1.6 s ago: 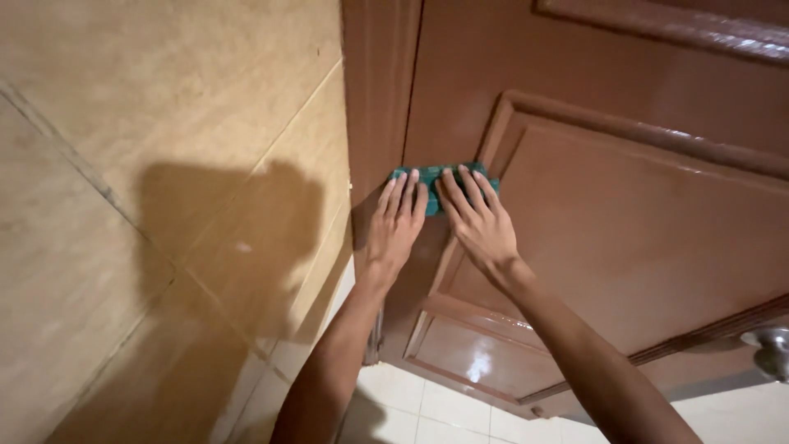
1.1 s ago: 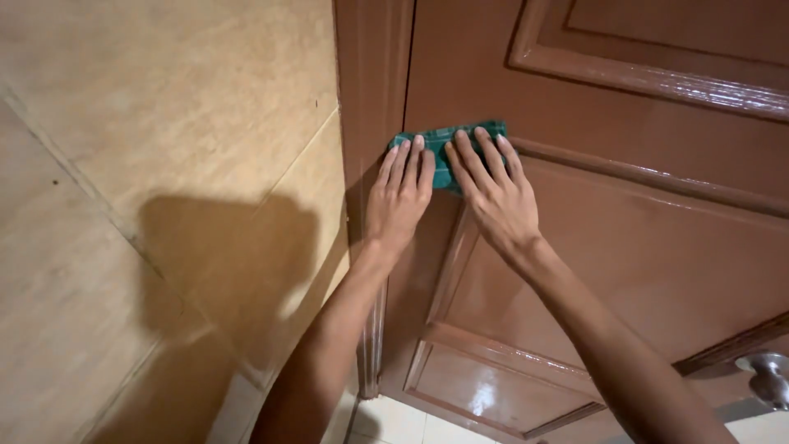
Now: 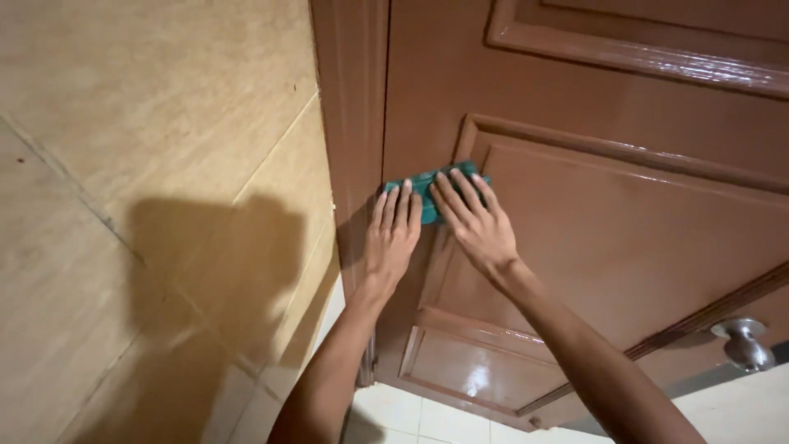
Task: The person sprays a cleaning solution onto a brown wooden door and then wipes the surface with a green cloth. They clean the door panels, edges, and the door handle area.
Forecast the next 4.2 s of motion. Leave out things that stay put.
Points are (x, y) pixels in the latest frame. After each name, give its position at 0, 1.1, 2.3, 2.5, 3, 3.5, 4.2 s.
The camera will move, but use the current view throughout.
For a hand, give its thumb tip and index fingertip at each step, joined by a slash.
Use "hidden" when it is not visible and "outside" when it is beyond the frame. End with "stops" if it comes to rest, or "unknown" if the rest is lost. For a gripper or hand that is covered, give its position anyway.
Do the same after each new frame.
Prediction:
green checked cloth: (434, 194) (651, 200) (534, 196) (495, 195) (501, 210) (643, 226) (699, 263)
left hand: (408, 217)/(412, 192) (606, 220)/(630, 186) (475, 214)/(519, 176) (465, 219)/(481, 176) (472, 237)/(482, 200) (592, 244)/(622, 210) (644, 265)/(687, 240)
right hand: (457, 216)/(436, 183) (688, 233)/(675, 186) (527, 228)/(550, 184) (504, 222)/(511, 179) (528, 230)/(510, 195) (673, 254)/(659, 208) (691, 298)/(719, 252)

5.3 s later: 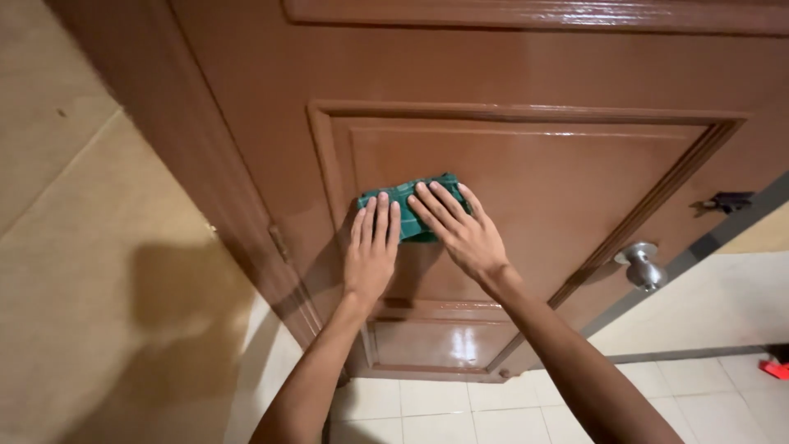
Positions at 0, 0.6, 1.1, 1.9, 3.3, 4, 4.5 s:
green checked cloth: (412, 207) (575, 193) (569, 224) (440, 222) (433, 240) (566, 244) (514, 270)
left hand: (387, 237)/(391, 203) (536, 216)/(556, 181) (536, 236)/(562, 204) (405, 236)/(426, 205) (411, 262)/(416, 229) (523, 260)/(551, 227) (478, 282)/(503, 254)
right hand: (447, 224)/(413, 195) (607, 216)/(588, 175) (575, 255)/(584, 213) (466, 254)/(449, 216) (468, 258)/(438, 230) (584, 273)/(574, 231) (527, 300)/(521, 263)

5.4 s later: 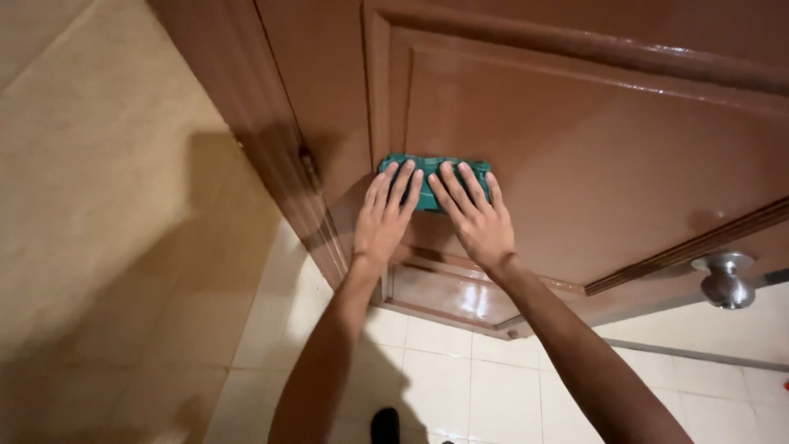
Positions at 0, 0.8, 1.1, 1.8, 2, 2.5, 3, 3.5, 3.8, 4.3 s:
green checked cloth: (432, 181) (502, 199) (573, 203) (488, 201) (446, 202) (412, 228) (478, 234) (559, 250) (506, 249) (416, 235)
left hand: (403, 203)/(416, 170) (469, 224)/(487, 189) (530, 220)/(559, 190) (455, 213)/(484, 184) (413, 215)/(436, 182) (391, 248)/(397, 216) (447, 254)/(464, 226) (521, 260)/(549, 236) (476, 260)/(502, 235) (386, 248)/(407, 222)
right hand: (458, 208)/(435, 174) (535, 224)/(511, 190) (598, 234)/(582, 194) (495, 241)/(493, 199) (458, 242)/(445, 201) (435, 254)/(410, 224) (504, 257)/(479, 228) (558, 278)/(567, 244) (504, 282)/(516, 248) (415, 279)/(420, 238)

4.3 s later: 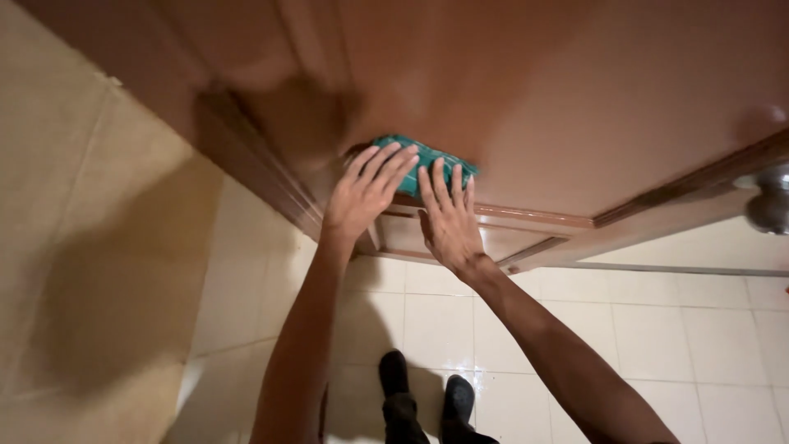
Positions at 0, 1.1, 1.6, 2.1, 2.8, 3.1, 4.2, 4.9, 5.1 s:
green checked cloth: (422, 166) (428, 196) (515, 191) (519, 193) (446, 192) (497, 192) (749, 118) (676, 166) (665, 170)
left hand: (391, 183)/(411, 152) (406, 225)/(413, 194) (485, 219)/(500, 192) (482, 210)/(501, 182) (416, 219)/(428, 186) (459, 219)/(479, 193) (664, 149)/(714, 112) (621, 189)/(646, 164) (619, 186)/(651, 156)
right hand: (422, 214)/(425, 170) (456, 220)/(429, 193) (548, 218)/(520, 188) (524, 245)/(519, 190) (483, 221)/(454, 193) (529, 222)/(507, 193) (776, 184)/(781, 117) (669, 215)/(697, 162) (681, 196)/(689, 159)

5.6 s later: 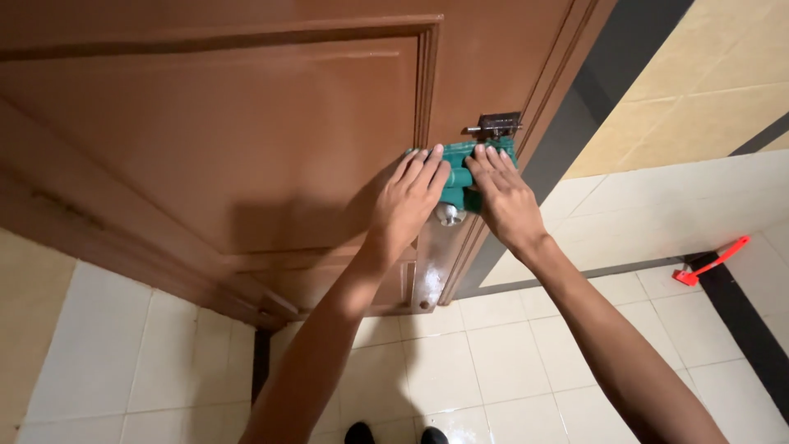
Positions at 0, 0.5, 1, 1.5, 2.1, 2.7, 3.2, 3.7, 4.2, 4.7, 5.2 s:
green checked cloth: (460, 174) (444, 187) (438, 183) (434, 181) (434, 183) (430, 179) (427, 182) (441, 176) (433, 196) (436, 195) (439, 204)
left hand: (432, 187)/(442, 162) (416, 200)/(429, 170) (425, 187)/(410, 170) (439, 182)/(420, 178) (427, 183)/(417, 181) (404, 188)/(417, 186) (419, 184)/(409, 183) (461, 188)/(431, 167) (426, 189)/(413, 183) (416, 200)/(409, 175) (440, 180)/(417, 181)
right hand: (482, 188)/(472, 158) (452, 188)/(455, 170) (433, 191)/(452, 159) (435, 187)/(450, 168) (437, 188)/(451, 177) (410, 188)/(430, 162) (428, 185)/(442, 164) (460, 188)/(454, 177) (440, 190)/(450, 172) (430, 200)/(443, 166) (451, 200)/(452, 178)

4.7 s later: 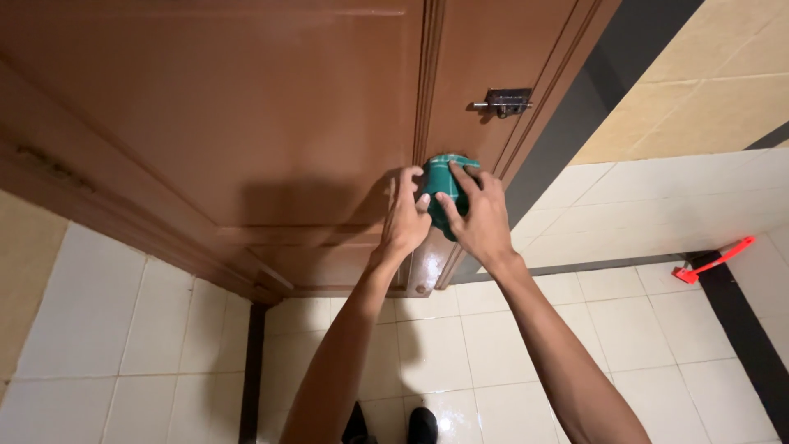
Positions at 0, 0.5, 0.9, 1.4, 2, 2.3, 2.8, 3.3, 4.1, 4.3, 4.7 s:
green checked cloth: (446, 192) (450, 201) (444, 209) (438, 211) (444, 221) (444, 222) (441, 221) (442, 224) (437, 220) stops
left hand: (425, 196)/(419, 170) (452, 177)/(428, 177) (428, 179)/(433, 181) (422, 181)/(405, 183) (429, 184)/(422, 189) (419, 185)/(416, 193) (416, 185)/(409, 182) (432, 182)/(419, 174) (430, 186)/(412, 175) (431, 183)/(412, 173) (431, 185)/(415, 164)
right hand: (441, 197)/(455, 162) (462, 198)/(464, 175) (462, 194)/(457, 196) (448, 201)/(446, 200) (457, 209)/(458, 187) (458, 198)/(460, 186) (460, 189)/(459, 175) (464, 209)/(450, 205) (453, 198)/(462, 180) (456, 200)/(458, 182) (455, 199)/(450, 186)

